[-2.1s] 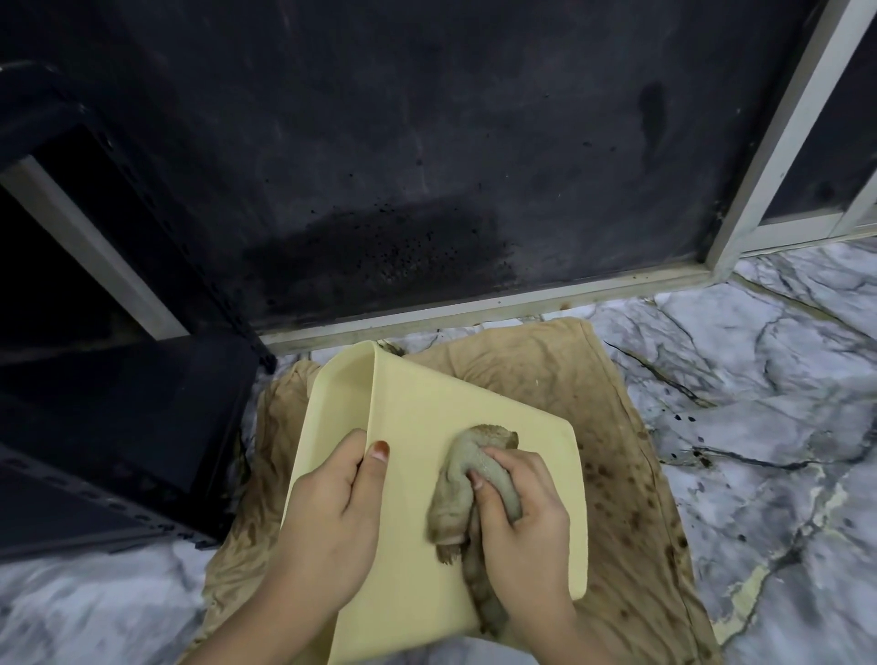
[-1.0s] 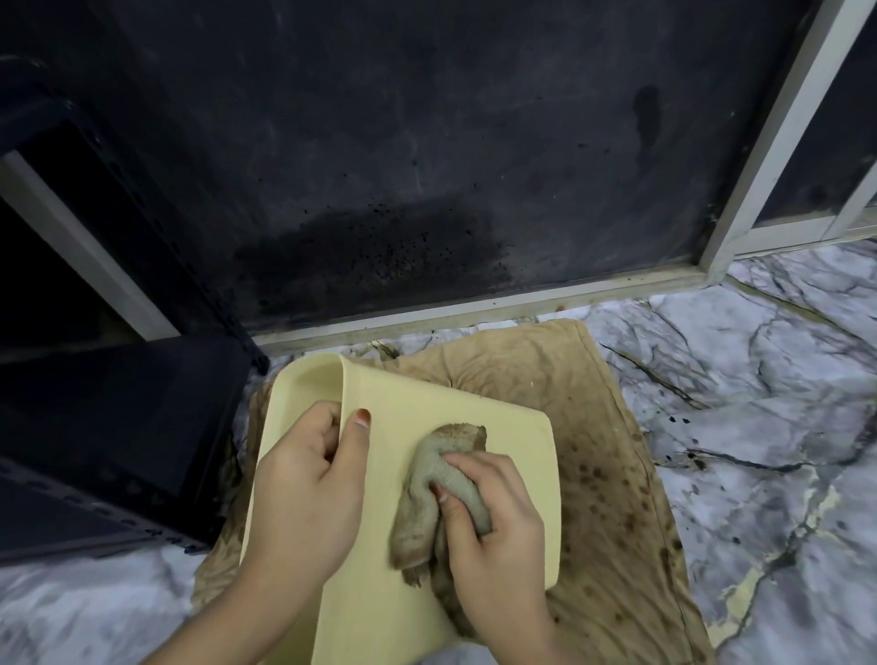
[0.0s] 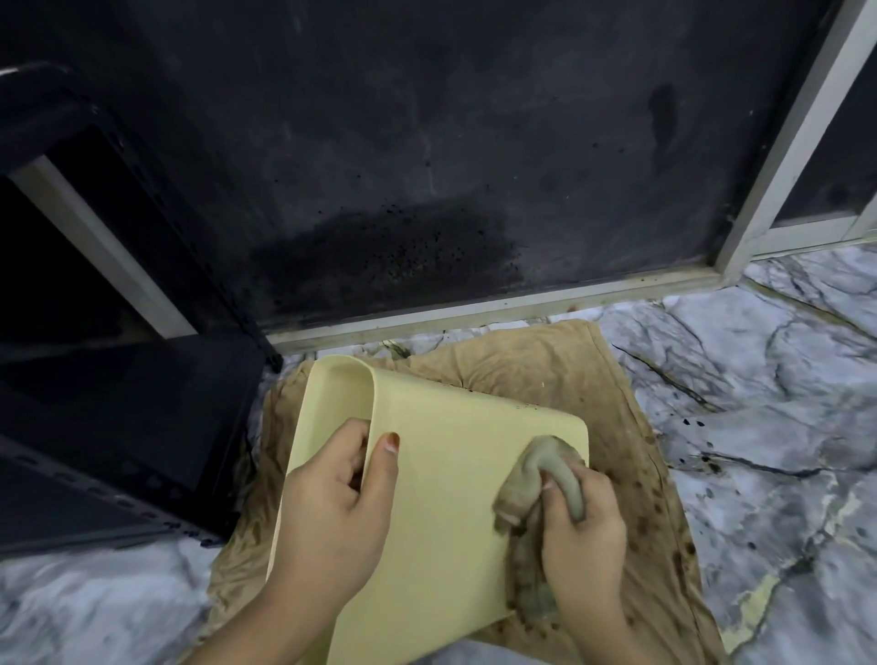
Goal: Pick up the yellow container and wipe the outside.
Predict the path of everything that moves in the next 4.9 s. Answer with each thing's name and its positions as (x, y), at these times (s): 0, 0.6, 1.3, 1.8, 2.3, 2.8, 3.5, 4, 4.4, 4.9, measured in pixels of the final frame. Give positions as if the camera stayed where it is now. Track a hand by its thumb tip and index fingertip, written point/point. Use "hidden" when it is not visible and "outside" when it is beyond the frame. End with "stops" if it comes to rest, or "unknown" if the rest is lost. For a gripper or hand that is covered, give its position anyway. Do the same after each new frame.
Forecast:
yellow plastic container: (425, 507) (422, 507) (397, 502) (397, 488) (398, 489) (404, 498) (400, 504) (414, 480) (411, 470) (435, 467)
grey-green rag: (532, 500) (509, 464) (491, 487) (505, 453) (536, 509) (455, 421) (531, 518) (434, 404) (551, 484) (546, 496)
left hand: (393, 427)/(364, 495) (416, 472)/(368, 497) (332, 394)/(323, 451) (359, 426)/(351, 457) (352, 435)/(348, 459) (382, 465)/(373, 476) (317, 424)/(327, 451) (368, 438)/(372, 445) (332, 422)/(339, 434) (395, 418)/(391, 426)
right hand: (545, 477)/(544, 455) (508, 416)/(494, 396) (496, 463)/(484, 444) (504, 414)/(490, 416) (543, 484)/(526, 462) (456, 375)/(441, 364) (533, 496)/(523, 472) (446, 365)/(433, 338) (562, 453)/(550, 437) (549, 463)/(546, 451)

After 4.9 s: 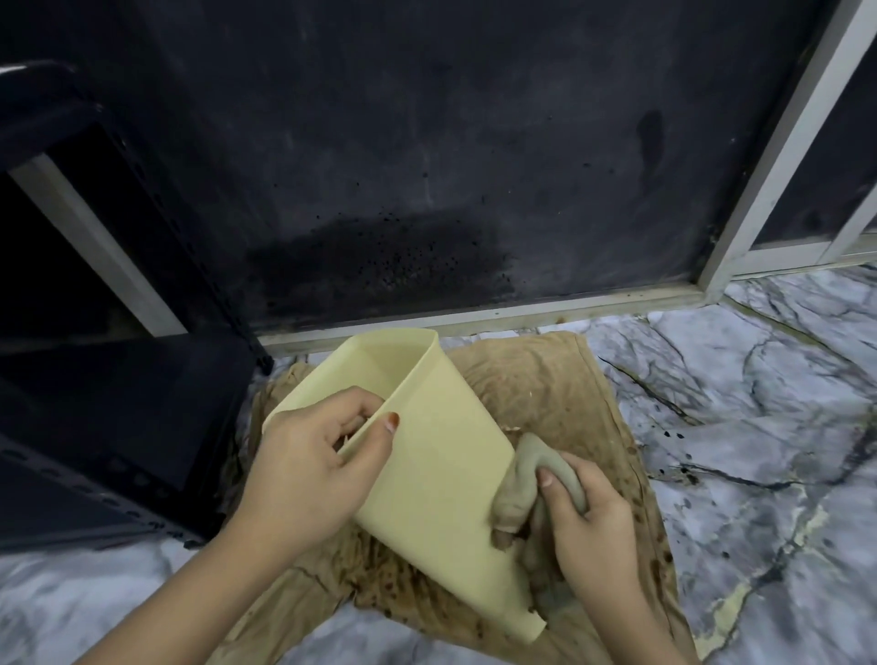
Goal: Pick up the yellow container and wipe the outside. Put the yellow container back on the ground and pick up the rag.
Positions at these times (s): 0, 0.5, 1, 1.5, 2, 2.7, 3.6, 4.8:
yellow plastic container: (428, 469) (457, 484) (471, 494) (464, 500) (461, 486) (432, 401) (415, 398) (413, 382)
grey-green rag: (532, 500) (537, 426) (562, 497) (563, 590) (556, 581) (488, 439) (447, 401) (575, 402)
left hand: (390, 420)/(386, 429) (449, 460)/(445, 471) (442, 487)/(442, 499) (361, 561)/(359, 461) (365, 556)/(349, 453) (313, 416)/(318, 344) (314, 386)/(320, 364) outside/(61, 234)
right hand: (535, 469)/(533, 457) (544, 363)/(532, 359) (560, 443)/(572, 459) (569, 531)/(585, 528) (546, 529)/(573, 551) (495, 394)/(501, 403) (449, 365)/(455, 369) (429, 258)/(489, 236)

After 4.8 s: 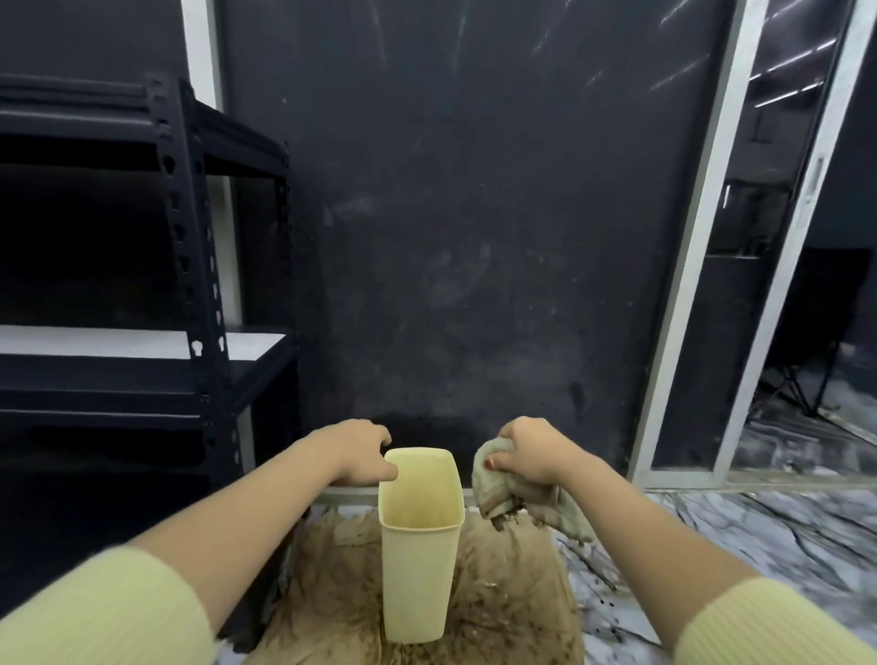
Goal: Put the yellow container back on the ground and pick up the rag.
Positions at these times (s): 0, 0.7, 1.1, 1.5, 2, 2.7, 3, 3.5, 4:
grey-green rag: (510, 488) (480, 430) (511, 283) (545, 77) (522, 8) (426, 8) outside (181, 19) (185, 90)
left hand: (395, 469)/(390, 435) (422, 413)/(418, 407) (449, 258)/(442, 264) (464, 45)/(453, 71) outside/(437, 11) outside outside outside/(115, 15) (142, 78)/(129, 81)
right hand: (485, 455)/(494, 452) (468, 416)/(475, 415) (496, 266)/(500, 270) (526, 58)/(531, 71) outside/(509, 1) outside outside outside/(172, 5) (179, 67)/(184, 78)

